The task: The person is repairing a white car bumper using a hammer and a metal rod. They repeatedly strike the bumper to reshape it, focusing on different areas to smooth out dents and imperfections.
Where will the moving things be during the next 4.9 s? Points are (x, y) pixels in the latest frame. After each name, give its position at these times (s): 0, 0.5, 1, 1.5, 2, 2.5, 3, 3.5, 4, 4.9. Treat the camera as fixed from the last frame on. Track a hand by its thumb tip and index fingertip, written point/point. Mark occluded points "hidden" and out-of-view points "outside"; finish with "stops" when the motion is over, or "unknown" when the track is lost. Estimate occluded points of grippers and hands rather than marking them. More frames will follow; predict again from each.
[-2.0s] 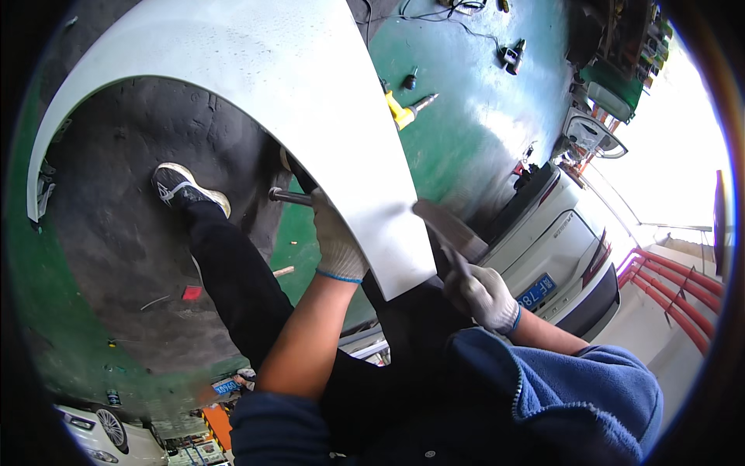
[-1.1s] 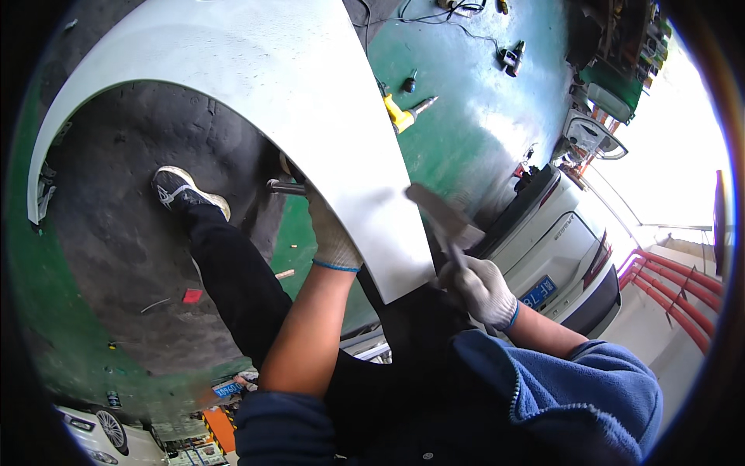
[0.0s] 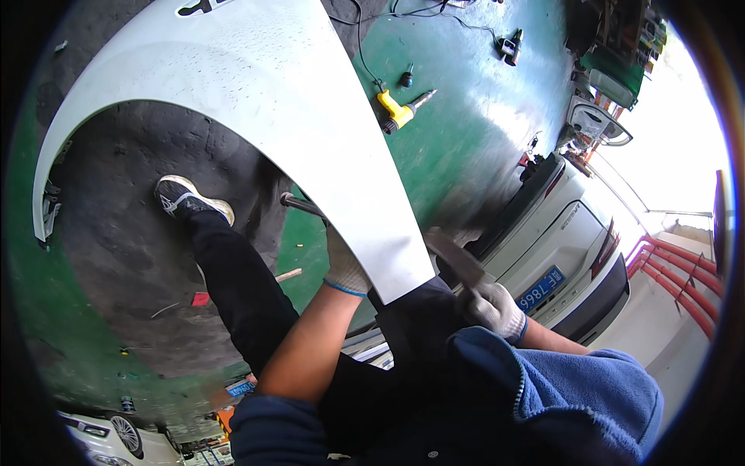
white car fender panel: (274, 99) (249, 91) (313, 7) (279, 65) (320, 69) (367, 96) (355, 98) (478, 194) (464, 194) (434, 173)
steel body hammer: (471, 289) (438, 194) (519, 88) (480, 173) (421, 199) (396, 191) (395, 190) (398, 139) (336, 135) (355, 129)
flat-tipped metal rod: (307, 206) (355, 229) (466, 281) stops
left hand: (379, 217)/(373, 197) (260, 173)/(253, 171) (295, 76)/outside (252, 47)/outside (274, 77)/(323, 1) (384, 107)/(374, 35) (357, 115)/(362, 28) (395, 330)/(459, 262) (388, 311)/(452, 262) (364, 305)/(413, 252)
right hand: (473, 301)/(459, 309) (436, 229)/(419, 232) (500, 138)/(475, 134) (452, 220)/(430, 202) (411, 243)/(388, 230) (386, 231)/(371, 215) (390, 234)/(365, 210) (370, 189)/(322, 177) (318, 222)/(267, 255) (325, 194)/(273, 232)

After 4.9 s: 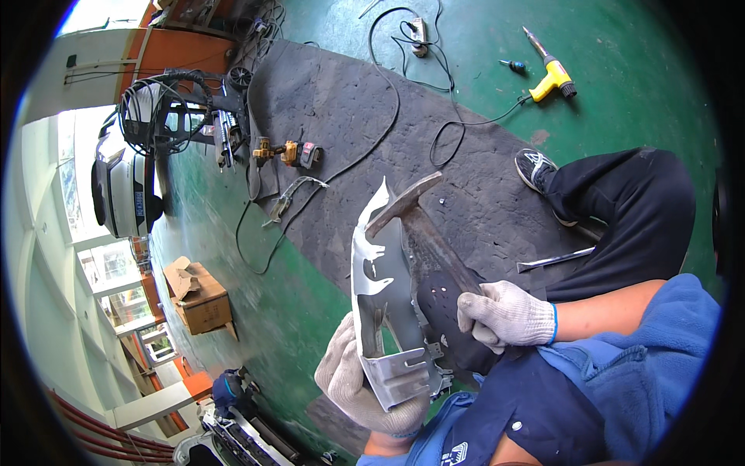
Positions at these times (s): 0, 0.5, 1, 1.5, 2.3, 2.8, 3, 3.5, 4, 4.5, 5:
steel body hammer: (445, 254) (423, 282) (438, 261) (426, 290) (450, 255) (440, 280) (462, 265) (427, 286) (474, 220) (417, 269) (422, 273)
left hand: (408, 357)/(373, 336) (410, 357)/(375, 339) (423, 355)/(385, 332) (422, 352)/(383, 331) (398, 350)/(376, 335) (408, 351)/(376, 333) (407, 351)/(377, 337) (419, 348)/(372, 340) (415, 348)/(367, 331) (429, 343)/(366, 331) (416, 348)/(357, 338)
right hand: (455, 299)/(468, 330) (448, 319)/(465, 345) (446, 314)/(467, 338) (447, 337)/(471, 354) (461, 315)/(475, 331) (460, 347)/(481, 356) (465, 348)/(481, 359) (459, 342)/(481, 343) (468, 258)/(479, 277) (422, 305)/(438, 318) (424, 307)/(437, 323)

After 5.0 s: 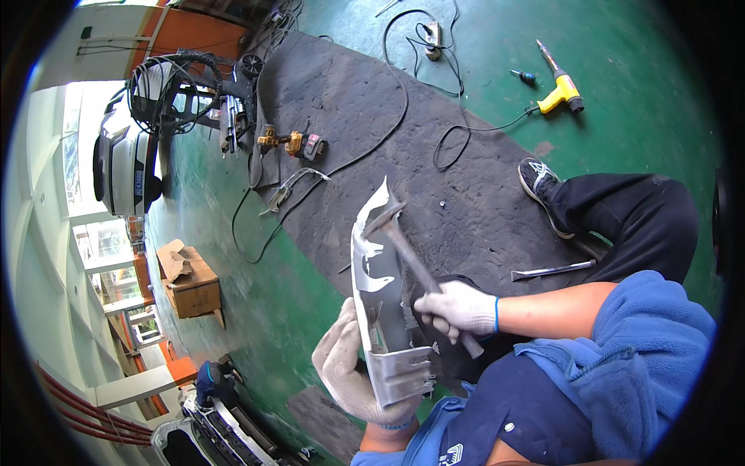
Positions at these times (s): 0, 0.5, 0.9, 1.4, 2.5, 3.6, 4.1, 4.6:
steel body hammer: (419, 268) (412, 260) (419, 258) (416, 277) (414, 284) (416, 283) (416, 278) (410, 281)
left hand: (409, 339)/(350, 323) (403, 344)/(352, 324) (402, 341)/(355, 322) (400, 345)/(351, 323) (408, 345)/(354, 325) (393, 343)/(352, 329) (399, 344)/(355, 324) (390, 345)/(351, 329)
right hand: (418, 303)/(429, 320) (415, 286)/(425, 303) (419, 295)/(428, 313) (417, 317)/(430, 330) (426, 339)/(437, 349) (427, 337)/(439, 348) (426, 326)/(439, 338) (418, 332)/(433, 342)

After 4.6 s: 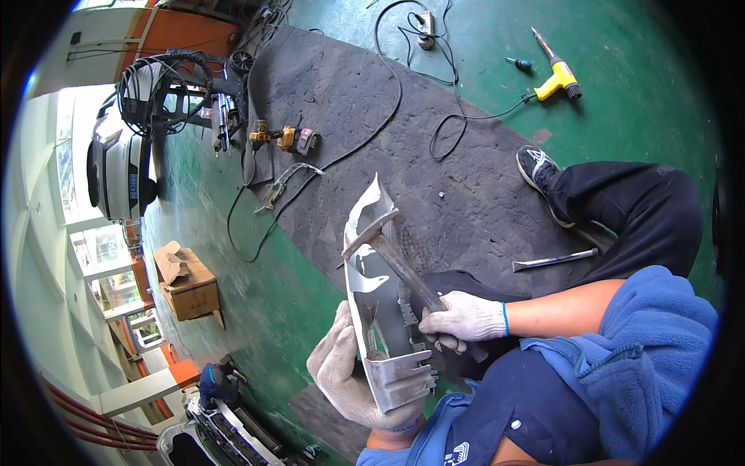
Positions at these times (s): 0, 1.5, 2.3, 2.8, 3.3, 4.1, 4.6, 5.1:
white car fender panel: (374, 294) (365, 292) (355, 294) (363, 290) (393, 275) (400, 267) (418, 264) (434, 273)
steel body hammer: (410, 277) (449, 235) (466, 195) (479, 201) (445, 217) stops
left hand: (392, 347)/(349, 331) (386, 346)/(335, 331) (381, 342)/(325, 329) (394, 329)/(339, 312) (445, 303)/(406, 284) (499, 276)/(470, 281) (500, 272)/(473, 280) (526, 286)/(497, 266)
right hand: (420, 329)/(435, 339) (418, 293)/(425, 311) (482, 217)/(491, 213) (491, 214)/(498, 206) (378, 235)/(351, 240) (543, 212)/(526, 266) (406, 212)/(383, 231) (381, 246)/(388, 257)

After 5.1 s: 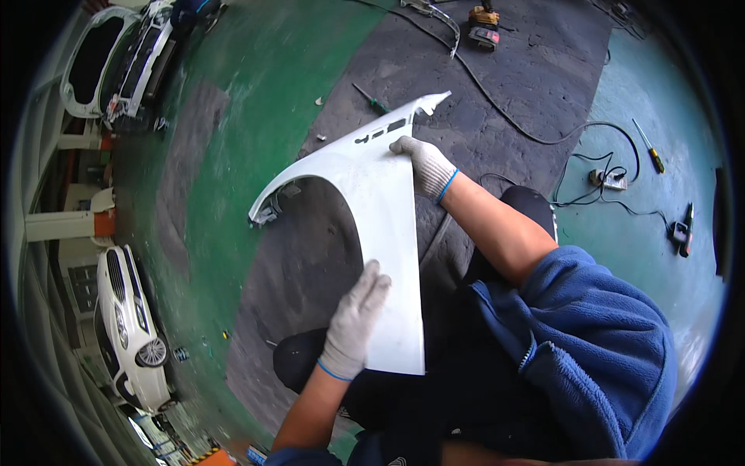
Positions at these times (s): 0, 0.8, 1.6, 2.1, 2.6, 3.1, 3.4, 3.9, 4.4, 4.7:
white car fender panel: (375, 192) (400, 170) (419, 174) (422, 177) (426, 177) (424, 180) (419, 175) stops
steel body hammer: (438, 236) (438, 236) (438, 236) (438, 236) (438, 236) (438, 236) (438, 236) (438, 236) (433, 268) (445, 280)
flat-tipped metal rod: (388, 289) (388, 289) (388, 289) (388, 289) (404, 284) (428, 302) (430, 293) (395, 259) (367, 244) (393, 247)
left hand: (373, 297)/(387, 273) (384, 163)/(361, 147) (451, 255)/(465, 212) (449, 290)/(470, 269) (421, 218)/(435, 222) (435, 218)/(446, 215) (441, 222)/(451, 218) (400, 244)/(406, 258) (375, 218)/(375, 231) (419, 236)/(415, 243)
right hand: (392, 142)/(382, 147) (425, 224)/(422, 214) (491, 261)/(488, 262) (487, 277)/(492, 276) (400, 308)/(405, 303) (423, 321)/(430, 320) (438, 319)/(443, 319) (413, 273)/(422, 273) (410, 293)/(417, 291) (457, 321)/(464, 315)

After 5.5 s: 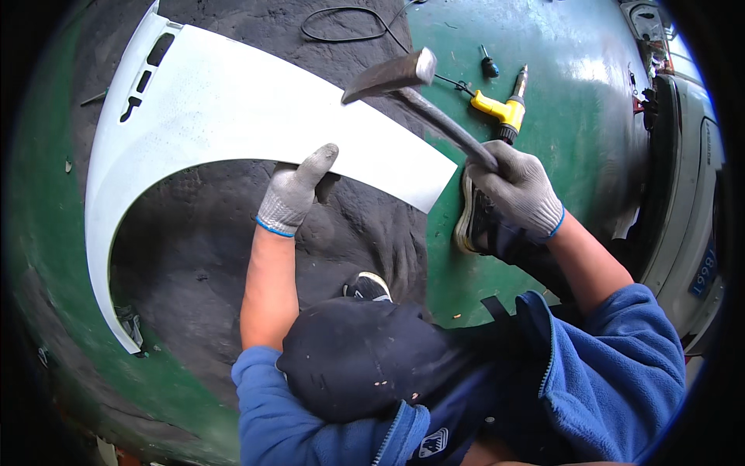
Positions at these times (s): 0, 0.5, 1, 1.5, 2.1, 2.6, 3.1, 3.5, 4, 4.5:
steel body hammer: (442, 120) (437, 113) (434, 107) (446, 104) (469, 102) (477, 109) (472, 112) (460, 103) (458, 95) (471, 103)
flat-tipped metal rod: (317, 192) (311, 220) (306, 239) (306, 242) (311, 238) (316, 240) (316, 236) (314, 239) (309, 239) hidden
left hand: (331, 143)/(335, 155) (332, 137)/(339, 155) (331, 137)/(339, 158) (337, 138)/(343, 158) (335, 138)/(347, 157) stops
right hand: (476, 174)/(471, 160) (477, 153)/(484, 151) (471, 156)/(479, 155) (481, 155)/(489, 154) (484, 158)/(494, 158) (491, 159)/(499, 157) (487, 161)/(496, 161) (483, 154)/(493, 154) stops

